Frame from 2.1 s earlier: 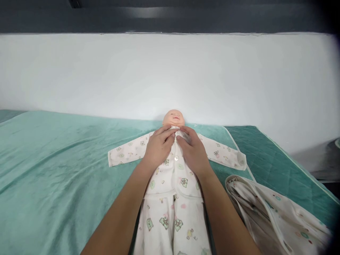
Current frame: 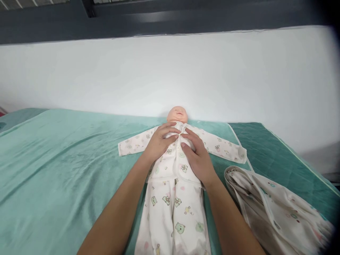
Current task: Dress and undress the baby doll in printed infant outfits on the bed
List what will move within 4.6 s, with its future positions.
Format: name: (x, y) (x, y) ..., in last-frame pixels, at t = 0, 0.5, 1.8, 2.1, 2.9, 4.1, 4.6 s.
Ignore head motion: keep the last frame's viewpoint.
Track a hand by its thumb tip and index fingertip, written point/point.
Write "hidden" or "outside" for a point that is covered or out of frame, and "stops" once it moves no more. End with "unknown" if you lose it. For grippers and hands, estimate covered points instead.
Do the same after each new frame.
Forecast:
printed long-sleeved baby shirt: (176, 157) (178, 156) (177, 159) (178, 160) (172, 164) (149, 162) (147, 162)
left hand: (178, 135)/(182, 134) (179, 136)/(181, 137) (180, 152)/(181, 152) (181, 155)/(185, 156) (179, 153)/(178, 149) (160, 129)/(162, 124) (148, 131)/(156, 127)
right hand: (183, 144)/(181, 136) (191, 139)/(188, 136) (188, 140)/(185, 147) (189, 139)/(186, 145) unknown

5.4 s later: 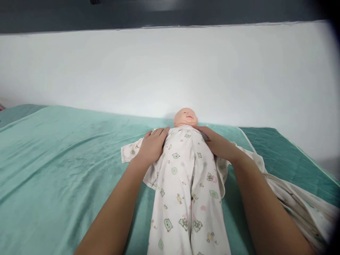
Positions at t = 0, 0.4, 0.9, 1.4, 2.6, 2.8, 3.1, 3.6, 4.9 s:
baby doll with white cloth body: (185, 122) (185, 122) (183, 124) (185, 124) (187, 130) (190, 127) (190, 127) (195, 128) (182, 125)
printed long-sleeved baby shirt: (151, 173) (151, 172) (150, 169) (152, 165) (160, 174) (157, 173) (152, 169) (220, 171) (220, 164)
left hand: (161, 142)/(170, 129) (155, 144)/(160, 132) (148, 140)/(149, 129) (143, 140)/(152, 134) (161, 148)/(157, 136) (159, 146)/(154, 137) (152, 145)/(146, 138) (203, 150)/(208, 148) (213, 148)/(215, 145)
right hand: (202, 142)/(190, 129) (208, 140)/(197, 131) (153, 141)/(151, 139) (155, 143)/(158, 137) (186, 139)/(181, 134) (214, 141)/(210, 134) (215, 150)/(213, 137) (222, 144)/(217, 139) (231, 142)/(232, 144)

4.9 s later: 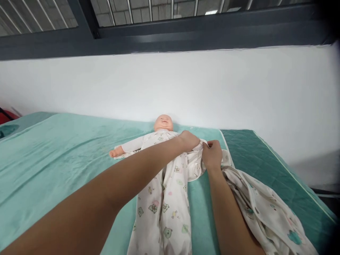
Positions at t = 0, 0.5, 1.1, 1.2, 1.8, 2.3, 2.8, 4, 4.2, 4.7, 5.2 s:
baby doll with white cloth body: (164, 129) (148, 127) (160, 130) (160, 131) (152, 163) stops
printed long-sleeved baby shirt: (196, 161) (188, 161) (192, 164) (192, 164) (196, 161) stops
printed baby pants: (163, 198) (163, 198) (163, 198) (163, 198) (163, 198) (150, 189) (149, 206) (146, 241) (148, 245) (145, 242) (149, 212)
left hand: (190, 148)/(194, 146) (177, 138)/(182, 137) (190, 148)/(194, 143) (188, 148)/(192, 145) (150, 144)/(152, 138) (153, 148)/(150, 145) (153, 152)/(151, 151) (139, 189)/(139, 187) (141, 185)/(140, 185) (141, 177)/(143, 173) (144, 158)/(145, 161)
right hand: (205, 143)/(206, 145) (208, 142)/(212, 144) (209, 144)/(204, 138) (201, 142)/(197, 137) (164, 151)/(166, 137) (160, 156)/(166, 139) (160, 157)/(168, 156) (173, 173)/(181, 182) (173, 183)/(181, 191) (159, 202)/(170, 195) (164, 178)/(174, 180)

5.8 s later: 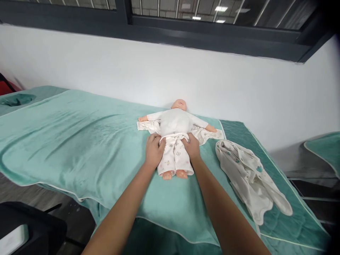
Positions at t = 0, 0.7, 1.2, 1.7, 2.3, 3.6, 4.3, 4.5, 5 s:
printed baby pants: (175, 155) (174, 158) (172, 160) (173, 160) (174, 164) outside outside (148, 202) (145, 158)
left hand: (164, 138)/(164, 141) (165, 146)/(163, 145) (165, 147)/(163, 146) (163, 156)/(162, 153) (161, 156)/(161, 154) (144, 244)/(163, 201) (153, 207)/(140, 199) (147, 154)/(159, 152) (148, 133)/(146, 125)
right hand: (182, 137)/(186, 141) (182, 148)/(187, 153) (181, 152)/(184, 158) (182, 151)/(185, 157) (173, 185)/(181, 164) outside/(220, 224) (193, 240)/(206, 230) (168, 148)/(153, 145) (181, 114)/(192, 106)

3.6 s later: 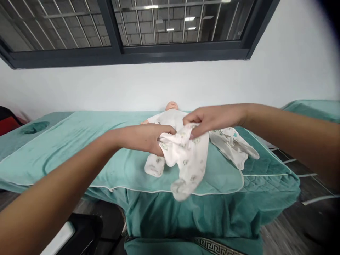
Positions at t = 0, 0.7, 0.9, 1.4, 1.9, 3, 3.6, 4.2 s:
baby doll with white cloth body: (171, 118) (171, 118) (171, 118) (171, 118) (171, 118) (133, 120) stops
printed long-sleeved baby shirt: (192, 124) (192, 124) (192, 124) (192, 124) (192, 124) (192, 124) (172, 127) (166, 150)
printed baby pants: (183, 156) (176, 173) (166, 151) (155, 145) (151, 131) (151, 131) (160, 157) (168, 161)
left hand: (168, 150)/(172, 140) (169, 156)/(160, 158) (159, 130)/(165, 132) (153, 128)/(151, 123) (166, 118)/(168, 122) (125, 122)/(122, 124) (165, 143)/(171, 140) (150, 144)/(148, 137)
right hand: (191, 141)/(194, 136) (189, 152)/(196, 154) (170, 119)/(162, 123) (175, 111)/(182, 104) (171, 107)/(173, 108) (156, 111)/(159, 114) (176, 119)/(174, 122) (178, 158)/(174, 145)

